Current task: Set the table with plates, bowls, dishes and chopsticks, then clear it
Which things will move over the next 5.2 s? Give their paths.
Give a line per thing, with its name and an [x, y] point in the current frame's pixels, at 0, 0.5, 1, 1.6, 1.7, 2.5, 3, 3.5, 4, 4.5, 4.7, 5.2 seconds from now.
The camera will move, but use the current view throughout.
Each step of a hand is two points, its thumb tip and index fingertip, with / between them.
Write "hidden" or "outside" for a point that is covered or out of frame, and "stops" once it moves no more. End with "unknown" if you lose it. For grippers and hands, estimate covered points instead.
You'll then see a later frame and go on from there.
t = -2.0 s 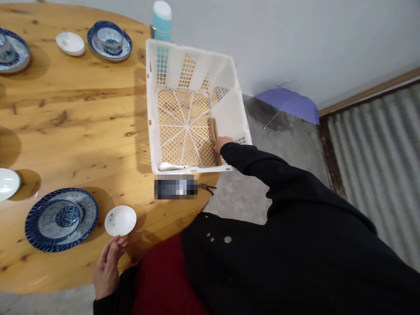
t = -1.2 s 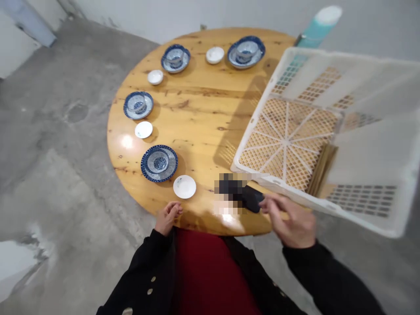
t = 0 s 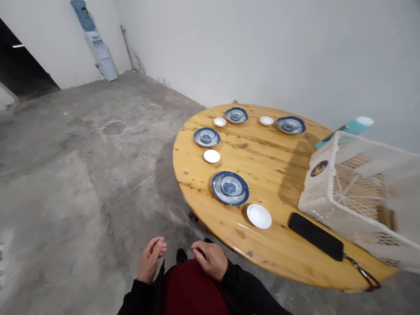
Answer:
left hand: [163, 240]/[164, 241] [137, 200]/[140, 206] unknown
right hand: [195, 250]/[192, 254] [157, 202]/[156, 204] [143, 156]/[142, 158] [146, 124]/[146, 125] [146, 122]/[146, 123] [174, 96]/[173, 98] [190, 95]/[189, 97] [197, 83]/[197, 85] [215, 83]/[215, 85] [225, 89]/[224, 92] [227, 92]/[226, 95] [236, 91]/[234, 95]

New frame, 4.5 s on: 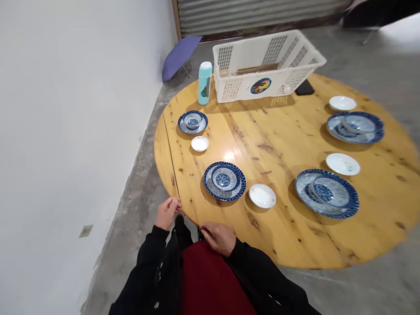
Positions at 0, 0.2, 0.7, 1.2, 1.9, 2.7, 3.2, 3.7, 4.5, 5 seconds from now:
blue-and-white patterned bowl: [192, 122] [192, 122] [192, 122] [196, 116] [228, 177] [225, 177] [226, 174] [215, 187] [254, 265] outside
blue-and-white patterned bowl: [224, 179] [224, 179] [224, 179] [224, 179] hidden hidden hidden [213, 188] hidden hidden
left hand: [178, 199]/[181, 201] [174, 160]/[176, 165] [183, 117]/[183, 123] [189, 113]/[189, 117] [219, 162]/[220, 163] [220, 163]/[221, 158] [224, 163]/[224, 167] [213, 172]/[215, 176] [261, 259]/[260, 260] outside
right hand: [203, 231]/[200, 231] [206, 220]/[204, 220] [197, 201]/[195, 204] [208, 194]/[205, 195] [241, 174]/[245, 174] [237, 177]/[242, 178] [235, 175]/[235, 172] [225, 189]/[223, 185] [279, 291]/[272, 279] outside

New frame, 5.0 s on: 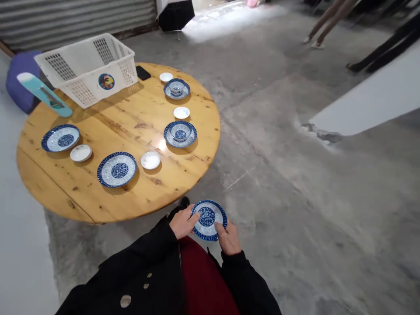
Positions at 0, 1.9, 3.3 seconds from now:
blue-and-white patterned bowl: [208, 220] [182, 132] [183, 129]
right hand: [217, 221]/[212, 219] [188, 124]/[184, 123] [190, 125]/[185, 126]

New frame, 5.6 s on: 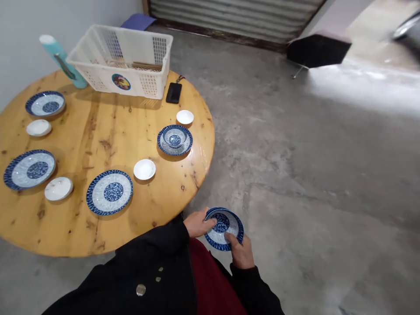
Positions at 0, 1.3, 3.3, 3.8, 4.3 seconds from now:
blue-and-white patterned bowl: [223, 228] [174, 135] [177, 143] [189, 156] [211, 144]
right hand: [226, 232]/[222, 228] [179, 127]/[179, 128] [185, 140]/[174, 132] [198, 153]/[185, 147] [220, 142]/[209, 137]

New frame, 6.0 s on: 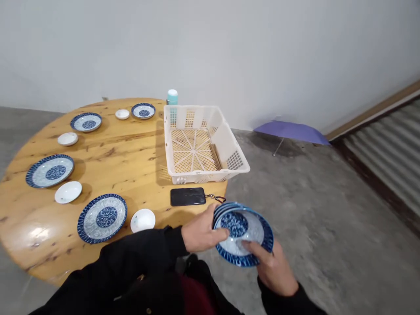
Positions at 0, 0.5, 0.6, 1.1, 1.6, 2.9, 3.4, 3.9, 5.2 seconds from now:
blue-and-white patterned bowl: [241, 233] [207, 116] [204, 115] [184, 127] [179, 127] [183, 130] stops
left hand: [229, 233]/[230, 210] [204, 122]/[205, 121] [201, 122]/[202, 120] [184, 128]/[181, 129] [180, 128]/[176, 131] [150, 159]/[147, 163] [167, 192]/[165, 198] [169, 272]/[170, 266] outside
right hand: [242, 240]/[235, 231] [211, 124]/[211, 120] [209, 123]/[209, 119] [187, 132]/[188, 128] [183, 132]/[184, 129] [187, 125]/[189, 127] [197, 122]/[199, 122] [230, 175]/[229, 173] outside

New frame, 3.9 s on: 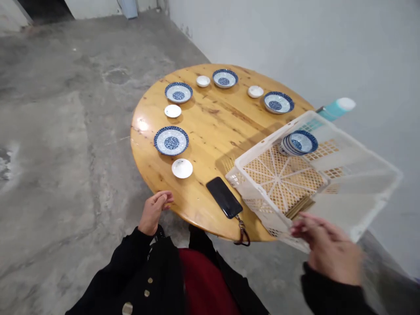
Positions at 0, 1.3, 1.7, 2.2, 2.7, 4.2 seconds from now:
left hand: [170, 194]/[172, 194] [65, 153]/[77, 161] [76, 128]/[86, 139] [70, 90]/[79, 99] [100, 67]/[106, 78] [172, 31]/[173, 43]
right hand: [301, 217]/[302, 215] [106, 152]/[106, 154] [102, 133]/[103, 135] [90, 102]/[92, 104] [112, 81]/[112, 81] [170, 45]/[171, 44]

